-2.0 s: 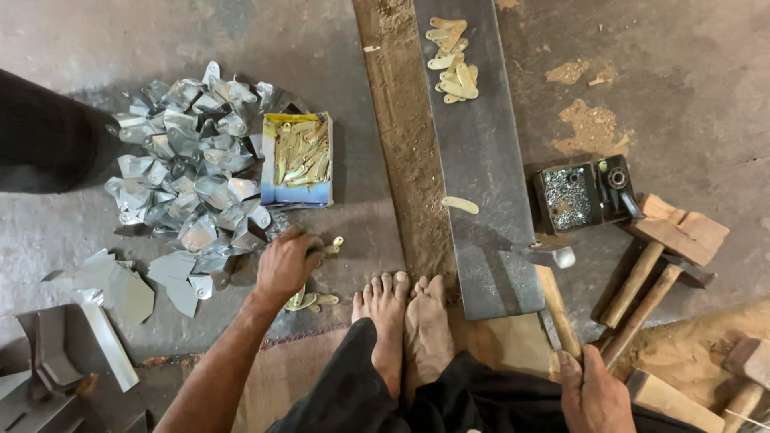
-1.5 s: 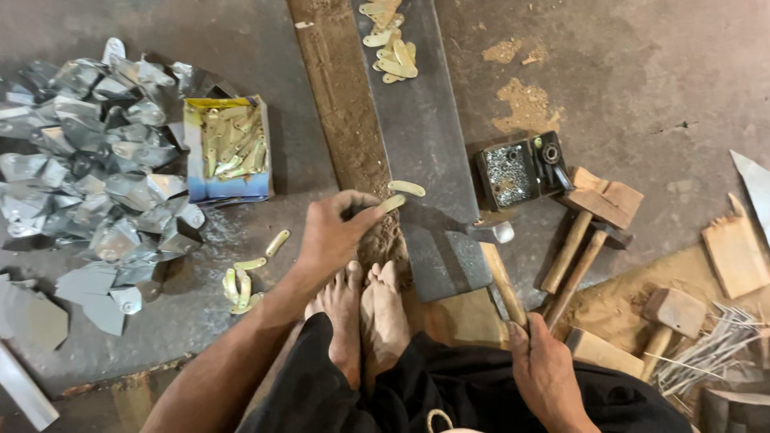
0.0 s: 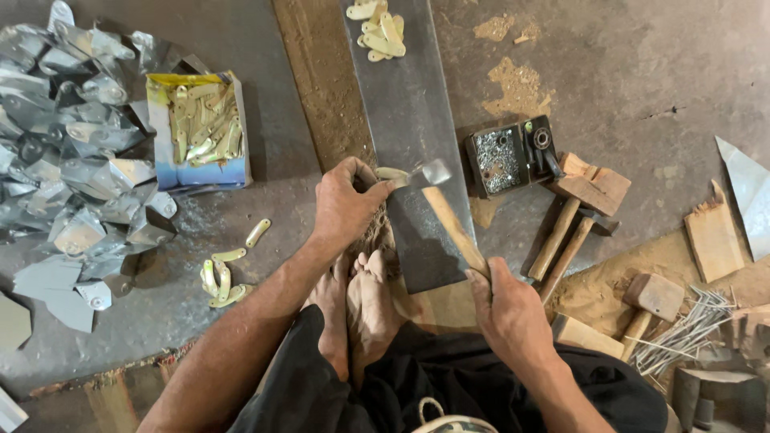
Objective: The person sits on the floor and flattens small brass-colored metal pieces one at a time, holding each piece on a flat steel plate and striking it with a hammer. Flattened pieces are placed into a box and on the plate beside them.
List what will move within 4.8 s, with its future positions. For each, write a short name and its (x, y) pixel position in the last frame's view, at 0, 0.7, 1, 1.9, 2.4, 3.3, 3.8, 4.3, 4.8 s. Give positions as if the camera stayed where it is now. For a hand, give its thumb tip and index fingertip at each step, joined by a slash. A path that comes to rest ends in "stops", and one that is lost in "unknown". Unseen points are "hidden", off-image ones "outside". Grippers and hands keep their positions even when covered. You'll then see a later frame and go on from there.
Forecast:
steel hammer with wooden handle: (451, 225) (466, 226) (497, 246) (526, 224) (576, 264) (531, 311) (501, 389) stops
curved brass strip: (390, 173) (390, 173) (390, 173) (395, 174) (399, 175) (321, 169) (269, 196) stops
curved brass strip: (396, 183) (405, 185) (409, 182) (415, 186) (418, 188) (325, 182) (279, 204) stops
curved brass strip: (257, 232) (257, 232) (257, 232) (257, 232) (257, 232) (257, 232) (247, 263) (311, 244) (386, 222)
left hand: (390, 182)/(370, 185) (400, 185)/(379, 189) (401, 183)/(377, 183) (413, 191)/(403, 196) (428, 196)/(412, 207) (325, 195)/(330, 221) (234, 310)/(215, 300) (215, 323)/(199, 301) (364, 258)/(367, 244)
right hand: (475, 277)/(488, 276) (493, 287)/(507, 286) (517, 285)/(515, 293) (567, 275)/(600, 264) (570, 283)/(560, 279) (545, 369)/(541, 390) (613, 390)/(594, 363) (467, 314)/(464, 291) (474, 290)/(480, 279)

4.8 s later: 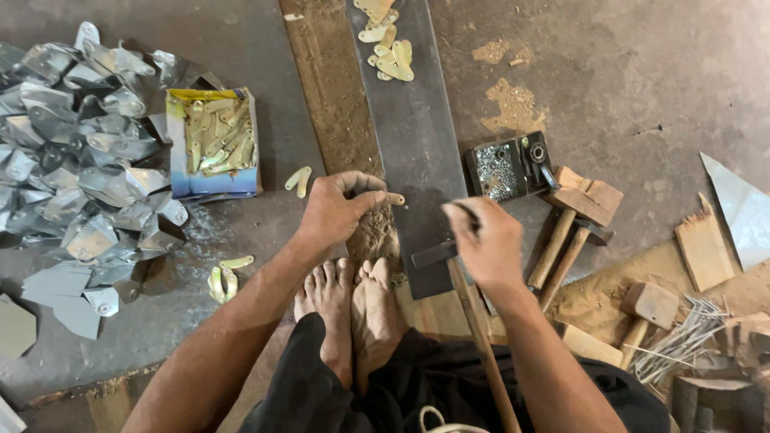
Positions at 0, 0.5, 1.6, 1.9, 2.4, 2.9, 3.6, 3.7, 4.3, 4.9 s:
steel hammer with wooden handle: (466, 301) (480, 290) (472, 245) (477, 247) (512, 277) (503, 278) (518, 283) (519, 284) (518, 279) (499, 254)
curved brass strip: (391, 198) (403, 204) (401, 204) (411, 200) stops
left hand: (381, 195)/(382, 189) (405, 198)/(398, 192) (400, 198)/(389, 198) (415, 191)/(398, 192) (287, 212)/(280, 211) (254, 260)/(248, 246) (422, 216)/(423, 215) (426, 214)/(426, 214) (427, 212)/(422, 210) (414, 205)/(398, 201)
right hand: (448, 208)/(452, 204) (492, 327)/(500, 317) (489, 286)/(500, 285) (496, 288)/(505, 284) (519, 315)/(530, 313) (507, 317)/(519, 316) (526, 325)/(533, 327) (527, 324)/(535, 326) (529, 319)/(536, 323) (513, 297)/(521, 302)

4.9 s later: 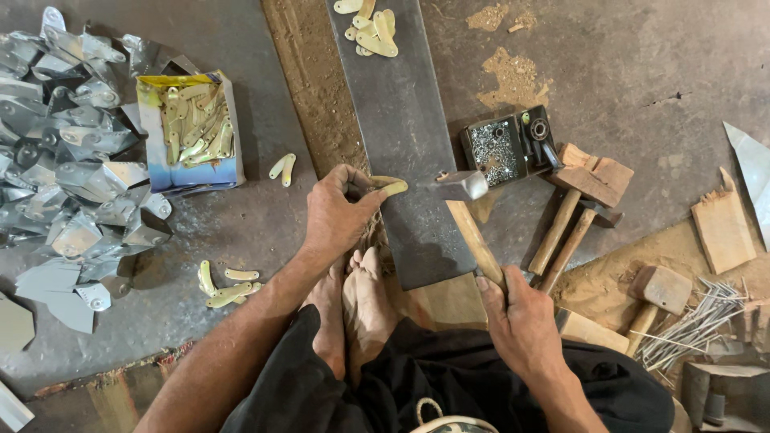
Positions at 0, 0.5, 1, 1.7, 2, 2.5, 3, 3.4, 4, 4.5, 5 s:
steel hammer with wooden handle: (473, 238) (440, 238) (513, 260) (490, 213) (524, 253) (505, 183) (493, 226) (525, 253) (441, 292) stops
curved brass strip: (386, 180) (386, 180) (386, 180) (389, 180) (390, 180) (389, 180) (379, 181) (390, 183) (269, 170) (264, 177) (264, 177)
curved brass strip: (393, 189) (389, 189) (392, 188) (394, 189) (395, 190) (396, 191) (395, 192) (395, 193) (278, 160) (273, 166) (273, 166)
left hand: (380, 192)/(365, 188) (374, 191)/(356, 192) (374, 191)/(356, 197) (390, 190)/(369, 194) (390, 192)/(369, 195) (387, 191)/(367, 196) (380, 194)/(365, 197) (388, 191)/(366, 195) (244, 178)/(236, 183) (151, 285)/(132, 288) (164, 279)/(153, 284)
right hand: (484, 284)/(494, 288) (456, 276)/(476, 282) (497, 283)/(498, 277) (506, 254)/(542, 254) (509, 270)/(524, 256) (512, 230)/(535, 238) (515, 268)/(544, 256) (508, 270)/(517, 265) (532, 271)/(525, 264) (418, 311)/(414, 302) (371, 199)/(380, 190)

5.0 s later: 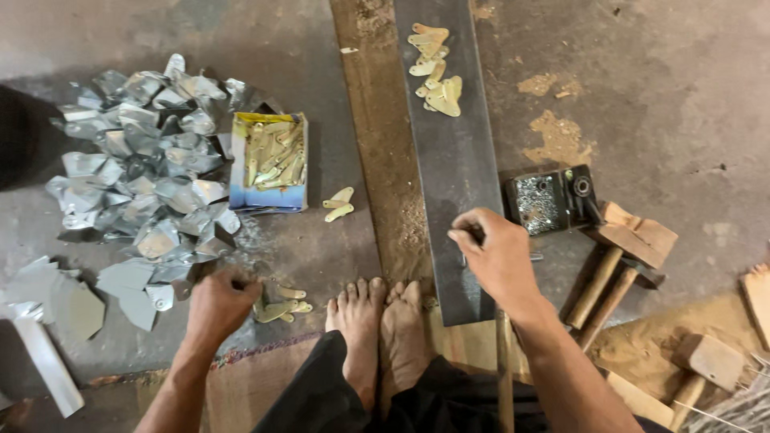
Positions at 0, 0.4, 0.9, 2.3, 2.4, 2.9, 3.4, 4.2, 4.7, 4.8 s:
steel hammer with wooden handle: (503, 322) (503, 322) (503, 322) (511, 330) (509, 330) (510, 336) (518, 345) (521, 340) (522, 319) (522, 292)
curved brass strip: hidden (375, 228) (442, 225) stops
curved brass strip: hidden hidden hidden hidden hidden hidden (446, 249) (456, 232) (447, 231) (447, 230)
left hand: (264, 279)/(252, 283) (372, 224)/(368, 200) (434, 220)/(429, 218) (296, 264)/(297, 254) (294, 282)/(297, 269) (332, 287)/(344, 262) (436, 255)/(436, 252) (447, 237)/(443, 236) (438, 230)/(423, 227) (441, 230)/(420, 227)
right hand: (452, 231)/(459, 225) (444, 227)/(453, 221) (509, 353)/(527, 338) (504, 378)/(512, 365) (501, 373)/(512, 366) (504, 385)/(508, 379) (511, 391)/(516, 386) (513, 389)/(520, 396) (528, 369)/(516, 382) (534, 345)/(537, 338)

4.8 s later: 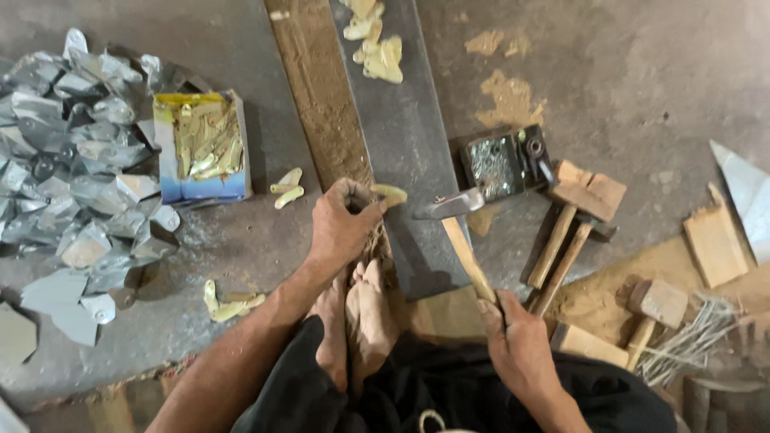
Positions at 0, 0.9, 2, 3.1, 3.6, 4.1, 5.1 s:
steel hammer with wooden handle: (466, 255) (457, 239) (476, 241) (490, 184) (483, 242) (508, 169) (472, 260)
curved brass strip: (387, 190) (387, 190) (387, 190) (395, 191) (396, 188) (395, 189) (327, 205)
curved brass strip: (393, 200) (395, 195) (396, 196) (402, 200) (402, 199) (403, 200) (334, 214)
left hand: (386, 200)/(365, 199) (383, 199)/(366, 200) (388, 202)/(369, 206) (395, 202)/(372, 211) (394, 201)/(374, 206) (395, 202)/(374, 210) (332, 219)/(312, 208)
right hand: (486, 306)/(489, 299) (470, 281)/(487, 287) (486, 278)/(502, 281) (512, 240)/(523, 245) (490, 265)/(510, 263) (524, 213)/(523, 235) (486, 300)/(484, 324)

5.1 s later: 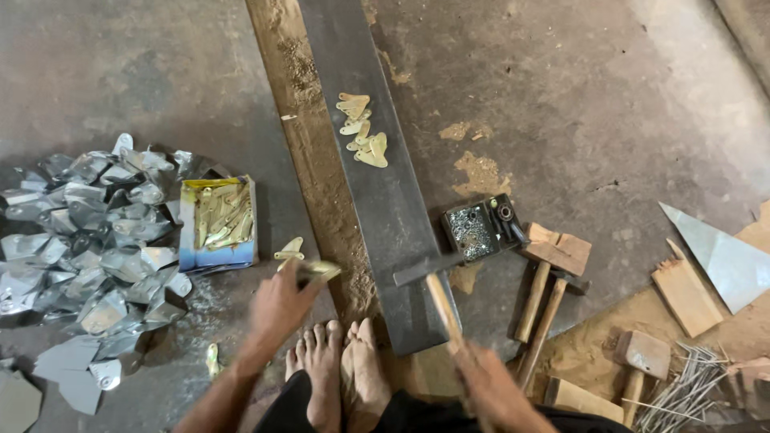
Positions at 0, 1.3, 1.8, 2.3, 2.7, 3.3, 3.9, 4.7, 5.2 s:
steel hammer with wooden handle: (445, 310) (445, 336) (445, 336) (445, 336) (445, 336) (445, 336) (445, 336) (451, 301) (479, 336)
curved brass strip: hidden hidden hidden hidden hidden (236, 290) (375, 253) (376, 250) (376, 243)
left hand: (325, 277)/(309, 269) (337, 346)/(334, 328) (342, 325)/(338, 309) (263, 311)/(257, 285) (214, 344)/(199, 345) (228, 302)/(224, 300) (360, 249)/(357, 247) (365, 245)/(359, 242) (270, 263)/(266, 258)
right hand: (458, 346)/(459, 369) (471, 329)/(468, 347) (478, 320)/(479, 332) (487, 333)/(483, 327) (467, 280)/(465, 280) (379, 248)/(382, 244) (431, 354)/(457, 337) (458, 339)/(460, 334) (484, 378)/(494, 371)

